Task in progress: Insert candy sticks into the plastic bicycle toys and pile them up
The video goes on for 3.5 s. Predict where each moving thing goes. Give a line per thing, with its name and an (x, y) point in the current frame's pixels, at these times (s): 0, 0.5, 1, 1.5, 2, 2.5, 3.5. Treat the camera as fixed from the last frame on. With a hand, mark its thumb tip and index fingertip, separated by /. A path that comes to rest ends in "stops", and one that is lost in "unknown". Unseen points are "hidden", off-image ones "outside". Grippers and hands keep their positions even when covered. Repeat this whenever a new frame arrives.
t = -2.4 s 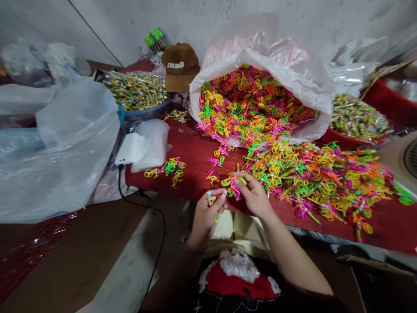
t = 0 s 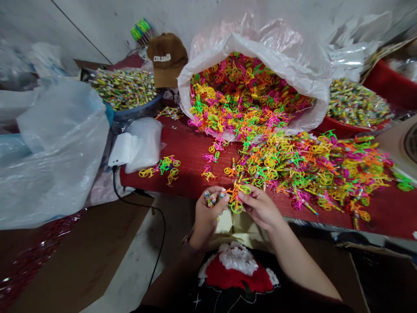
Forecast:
handful of candy sticks: (211, 198) (213, 199) (211, 195) (220, 205) (214, 208) (219, 217) (229, 232)
pink toy bicycle with yellow wheels: (242, 195) (247, 196) (245, 200) (242, 199) (245, 210) (249, 217) (246, 216)
orange toy bicycle with lime wheels: (236, 197) (239, 197) (240, 209) (243, 188) (243, 194) (247, 202) (244, 200)
left hand: (229, 196)/(222, 191) (228, 194)/(222, 191) (224, 189)/(217, 188) (233, 200)/(230, 195) (234, 205)/(220, 212) (238, 216)/(222, 225) (235, 221)/(234, 232)
right hand: (237, 194)/(241, 192) (235, 208)/(240, 189) (234, 209)/(234, 196) (243, 190)/(241, 185) (244, 195)/(244, 193) (244, 201)/(244, 197) (241, 197)/(240, 195)

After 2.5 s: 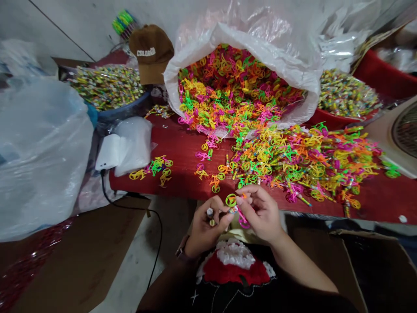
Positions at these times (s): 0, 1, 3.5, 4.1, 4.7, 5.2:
handful of candy sticks: (212, 216) (224, 229) (202, 214) (205, 212) (210, 223) (215, 218)
orange toy bicycle with lime wheels: (239, 199) (237, 197) (228, 189) (230, 199) (231, 203) (233, 196)
left hand: (231, 214)/(216, 224) (229, 218)/(228, 230) (216, 205)/(215, 198) (220, 204)/(218, 206) (228, 215)/(228, 219) (227, 211)/(229, 208)
right hand: (236, 199)/(237, 194) (233, 194)/(233, 192) (229, 197)/(231, 186) (231, 200)/(233, 205) (232, 204)/(236, 212) (239, 190)/(241, 199)

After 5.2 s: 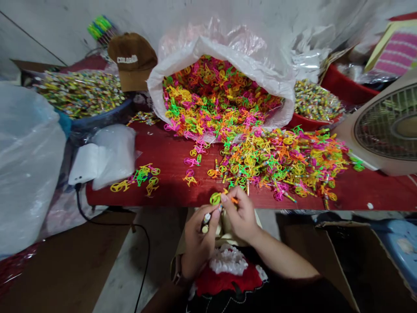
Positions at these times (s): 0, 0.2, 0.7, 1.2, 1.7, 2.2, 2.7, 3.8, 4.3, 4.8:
handful of candy sticks: (207, 223) (195, 211) (168, 205) (189, 204) (195, 214) (199, 221) (197, 223) (200, 198) hidden hidden
orange toy bicycle with pink wheels: (190, 178) (190, 178) (193, 180) (197, 182) (203, 193) (206, 200) (196, 200) hidden hidden hidden
green toy bicycle with pink wheels: (194, 160) (194, 160) (194, 160) (194, 160) (194, 160) (194, 160) (194, 160) (205, 175) (216, 195) (215, 198)
left hand: (218, 214)/(220, 210) (206, 202)/(207, 194) (176, 194)/(175, 193) (195, 196)/(199, 196) (203, 202)/(210, 200) (208, 209)/(212, 218) (202, 208)/(209, 214) (207, 195)/(207, 197) (216, 206)/(223, 199) (213, 207)/(219, 202)
right hand: (228, 192)/(231, 201) (272, 148)/(270, 155) (186, 184)/(184, 182) (199, 180)/(197, 178) (208, 192)/(211, 201) (210, 200)/(212, 206) (198, 196)/(202, 203) (203, 172)/(203, 167) (216, 190)/(219, 193) (217, 192)/(218, 197)

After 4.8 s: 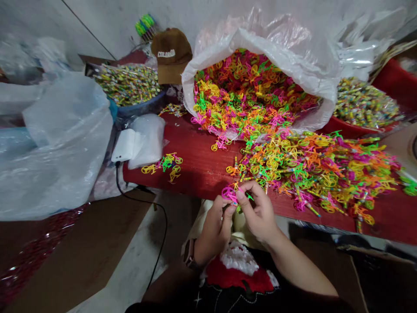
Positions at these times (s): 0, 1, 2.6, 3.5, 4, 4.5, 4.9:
small bunch of candy sticks: (173, 110) (173, 110) (166, 104) (168, 102) (176, 108) (180, 114) (180, 118)
left hand: (232, 205)/(238, 201) (221, 191)/(231, 188) (188, 103)/(182, 99) (191, 100)/(187, 97) (186, 105)/(184, 100) (193, 110)/(193, 107) (196, 118)/(197, 109)
right hand: (238, 191)/(238, 196) (222, 194)/(218, 186) unknown

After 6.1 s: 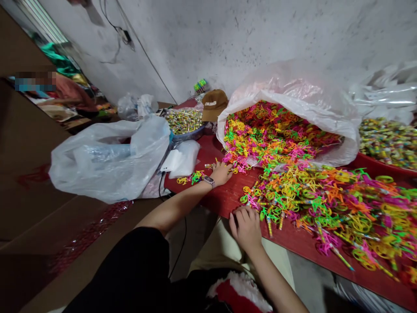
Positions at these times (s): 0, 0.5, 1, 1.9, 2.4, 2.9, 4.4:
pink toy bicycle with yellow wheels: hidden hidden hidden hidden hidden (237, 170) (249, 213)
single candy stick: hidden hidden hidden hidden (226, 191) hidden (238, 214)
left hand: (232, 173)/(233, 168) (225, 156)/(224, 153) (232, 155)/(232, 151) (221, 158)/(224, 157) (222, 188)/(223, 189) unknown
right hand: (233, 214)/(233, 214) (231, 214)/(230, 214) (231, 214)/(230, 213) (241, 197)/(237, 194) (238, 178)/(242, 174) (238, 174)/(241, 178) (249, 207)/(254, 219)

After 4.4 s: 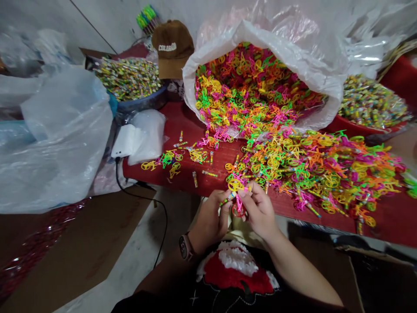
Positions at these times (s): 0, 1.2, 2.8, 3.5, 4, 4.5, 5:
pink toy bicycle with yellow wheels: (238, 192) (229, 193) hidden hidden hidden hidden hidden
single candy stick: (210, 174) (210, 174) (211, 176) (223, 175) hidden hidden hidden
toy bicycle with yellow wheels: hidden hidden hidden (245, 119) (222, 169) (222, 186) (234, 185)
toy bicycle with magenta wheels: hidden hidden hidden hidden (206, 175) (210, 188) (217, 194)
left hand: (227, 204)/(234, 195) (225, 203)/(227, 199) (215, 177)/(216, 172) (225, 182)/(225, 174) (215, 176)/(212, 168) (215, 186)/(218, 175) (225, 193)/(223, 182)
right hand: (240, 190)/(245, 200) (227, 186)/(238, 194) (232, 157)/(235, 156) (239, 121)/(247, 122) (218, 172)/(228, 179) (224, 187)/(226, 185) (240, 189)/(241, 193)

